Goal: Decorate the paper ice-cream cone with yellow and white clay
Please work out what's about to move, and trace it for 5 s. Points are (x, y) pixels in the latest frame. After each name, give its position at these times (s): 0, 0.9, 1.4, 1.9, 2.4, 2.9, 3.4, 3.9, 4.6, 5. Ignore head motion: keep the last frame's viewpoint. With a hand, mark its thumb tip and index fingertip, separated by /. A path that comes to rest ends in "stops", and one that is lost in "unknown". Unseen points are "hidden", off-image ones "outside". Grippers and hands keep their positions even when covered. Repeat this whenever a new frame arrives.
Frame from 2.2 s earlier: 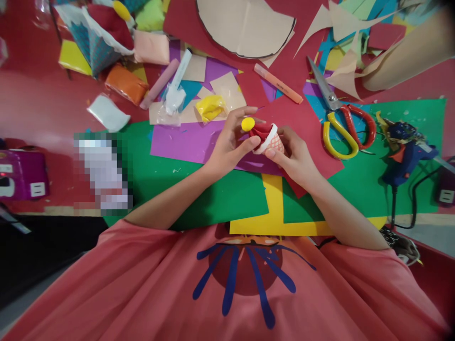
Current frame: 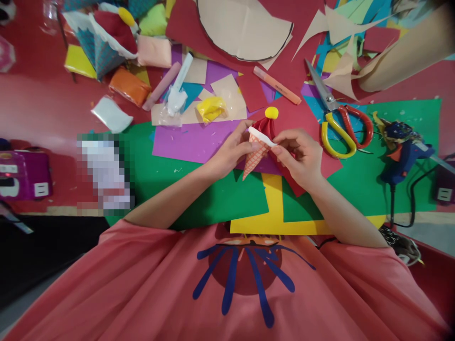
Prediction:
orange waffle-pattern paper ice-cream cone with red top and clay trim: (259, 143) (264, 148) (267, 149) (260, 133) (257, 134) (256, 131) (256, 130) (256, 130) (256, 126) (259, 129)
left hand: (262, 146)/(260, 130) (267, 150)/(265, 140) (276, 157)/(272, 146) (262, 137)/(272, 136) (268, 144)/(272, 135) (266, 138)/(269, 133) (270, 138)/(269, 133) (269, 138)/(268, 132) (262, 133)/(266, 132) (264, 137)/(266, 133)
right hand: (271, 146)/(272, 146) (280, 141)/(285, 142) (278, 145)/(283, 143) (279, 149)/(266, 127) (269, 151)/(262, 125) (276, 151)/(269, 132) (266, 156)/(260, 142) (267, 158)/(259, 140) (269, 161)/(262, 152) (271, 155)/(266, 143)

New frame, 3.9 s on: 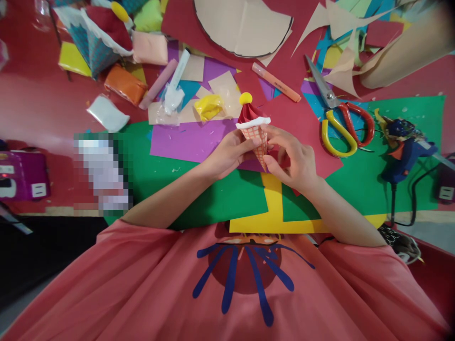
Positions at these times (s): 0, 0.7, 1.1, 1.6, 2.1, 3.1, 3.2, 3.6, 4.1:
left hand: (268, 137)/(267, 131) (261, 131)/(265, 131) (263, 136)/(265, 131) (264, 137)/(265, 132) (262, 135)/(264, 130) (261, 133)/(266, 134) (261, 134)/(267, 133) (260, 131)/(267, 131) (264, 134)/(269, 130)
right hand: (266, 157)/(258, 138) (268, 160)/(261, 150) (270, 154)/(265, 142) (269, 154)/(266, 141) (268, 156)/(265, 143) (274, 155)/(272, 141) (277, 154)/(277, 140) (279, 153)/(280, 137) (275, 153)/(272, 140)

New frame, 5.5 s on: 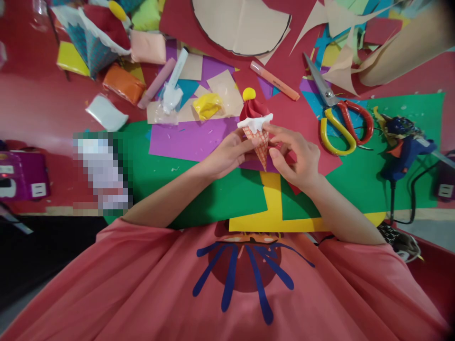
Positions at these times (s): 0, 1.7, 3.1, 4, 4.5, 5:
orange waffle-pattern paper ice-cream cone with red top and clay trim: (256, 128) (269, 138) (254, 129) (254, 129) (255, 128) (253, 121)
left hand: (266, 137)/(267, 131) (271, 148)/(276, 144) (268, 140)/(269, 138) (266, 140)/(268, 136) (266, 137)/(266, 138) (261, 132)/(262, 134)
right hand: (270, 151)/(263, 141) (301, 124)/(289, 100) (265, 154)/(257, 141) (264, 156)/(256, 140) (265, 155)/(258, 144) (263, 157)/(254, 149)

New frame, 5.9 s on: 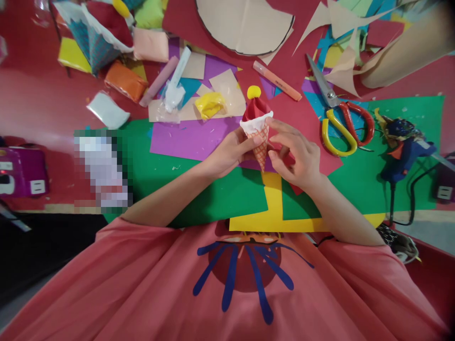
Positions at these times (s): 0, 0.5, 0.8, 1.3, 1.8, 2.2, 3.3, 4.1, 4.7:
left hand: (268, 135)/(270, 130) (268, 136)/(268, 134) (268, 136)/(267, 134) (267, 133)/(266, 137) (267, 138)/(270, 131) (269, 137)/(271, 140) (268, 138)/(269, 135) (267, 134)/(267, 142) (270, 137)/(272, 140)
right hand: (270, 153)/(263, 141) (269, 154)/(262, 139) (270, 155)/(262, 140) (271, 155)/(262, 146) (274, 154)/(270, 141) (272, 152)/(267, 138) (270, 151)/(263, 148) (270, 157)/(262, 157) (274, 150)/(266, 144)

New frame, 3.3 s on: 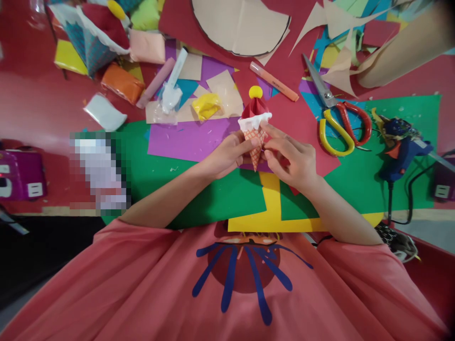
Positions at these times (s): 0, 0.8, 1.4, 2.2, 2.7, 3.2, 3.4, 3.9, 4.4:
orange waffle-pattern paper ice-cream cone with red top and clay trim: (255, 127) (255, 130) (258, 129) (258, 129) (256, 126) (265, 135) (264, 139) (266, 144) (262, 127)
left hand: (265, 138)/(267, 136) (264, 135)/(264, 142) (267, 137)/(270, 140) (266, 136)/(267, 141) (263, 134)/(265, 138) (268, 141)/(270, 151) (268, 145)/(267, 158) (272, 149)/(272, 155) (261, 129)/(270, 137)
right hand: (268, 151)/(260, 149) (267, 158)/(260, 158) (271, 151)/(263, 144) (271, 151)/(263, 145) (267, 153)/(258, 148) (289, 129)/(286, 129) (281, 131)/(280, 132) (281, 133)/(278, 137) (287, 146)/(278, 139)

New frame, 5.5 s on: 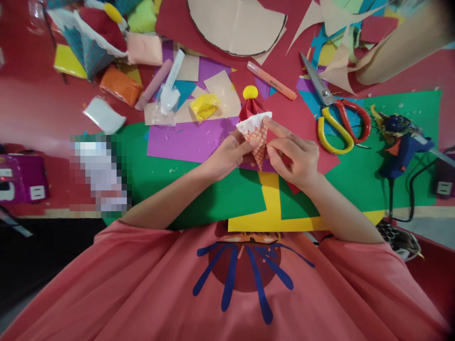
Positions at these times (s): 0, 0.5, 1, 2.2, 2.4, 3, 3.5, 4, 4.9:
orange waffle-pattern paper ice-cream cone with red top and clay trim: (255, 127) (255, 128) (253, 125) (253, 130) (253, 129) (252, 129) (254, 130) (263, 145) (265, 141)
left hand: (263, 137)/(264, 131) (263, 138)/(264, 130) (258, 129)/(261, 139) (265, 142)/(269, 127) (264, 142)/(267, 131) (264, 141)/(263, 127) (263, 141)/(261, 148) (271, 157)/(268, 155) (265, 154)/(274, 151)
right hand: (270, 151)/(263, 152) (270, 151)/(264, 155) (266, 153)/(265, 158) (270, 153)/(262, 149) (269, 153)/(261, 151) (269, 154)/(262, 154) (281, 152)/(274, 158) (271, 133)/(291, 94) (276, 129)/(269, 109)

